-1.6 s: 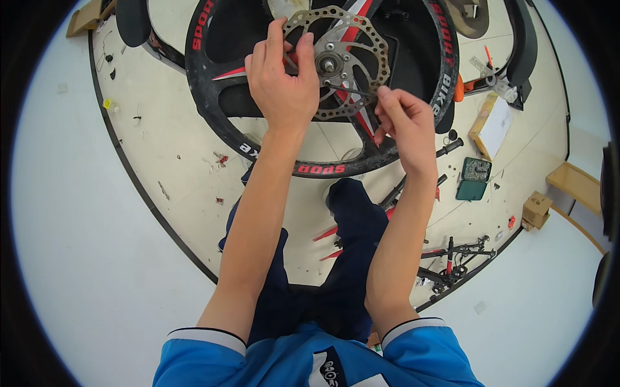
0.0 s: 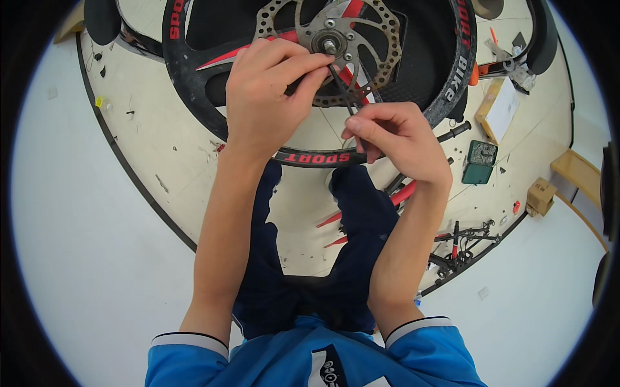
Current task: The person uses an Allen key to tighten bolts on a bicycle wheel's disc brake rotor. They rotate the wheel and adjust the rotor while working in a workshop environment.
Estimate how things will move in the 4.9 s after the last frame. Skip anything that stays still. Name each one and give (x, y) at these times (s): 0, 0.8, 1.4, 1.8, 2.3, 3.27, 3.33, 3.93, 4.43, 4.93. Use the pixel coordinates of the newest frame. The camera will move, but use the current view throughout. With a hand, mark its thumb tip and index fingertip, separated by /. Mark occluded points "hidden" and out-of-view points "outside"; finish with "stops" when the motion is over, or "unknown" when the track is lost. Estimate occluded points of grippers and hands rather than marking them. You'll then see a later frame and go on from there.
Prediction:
black L-shaped Allen key: (348, 104) (335, 106) (363, 88) (389, 68) (384, 80) (341, 102) (340, 101) (343, 112) (353, 114) (385, 109)
left hand: (312, 69)/(324, 58) (316, 73)/(327, 63) (322, 72)/(325, 63) (319, 57)/(322, 46) (322, 92)/(338, 68) (330, 107)/(331, 96) (331, 106)/(332, 94) (330, 106)/(340, 98) (337, 109)/(345, 96) (350, 110)/(357, 92)
right hand: (347, 121)/(348, 137) (332, 132)/(336, 142) (384, 102)/(383, 102) (361, 77)/(360, 72) (346, 76)/(347, 64) (340, 90)/(342, 77) (339, 90)/(341, 75) (350, 99)/(343, 75) (345, 98)/(339, 69) (351, 82)/(366, 66)

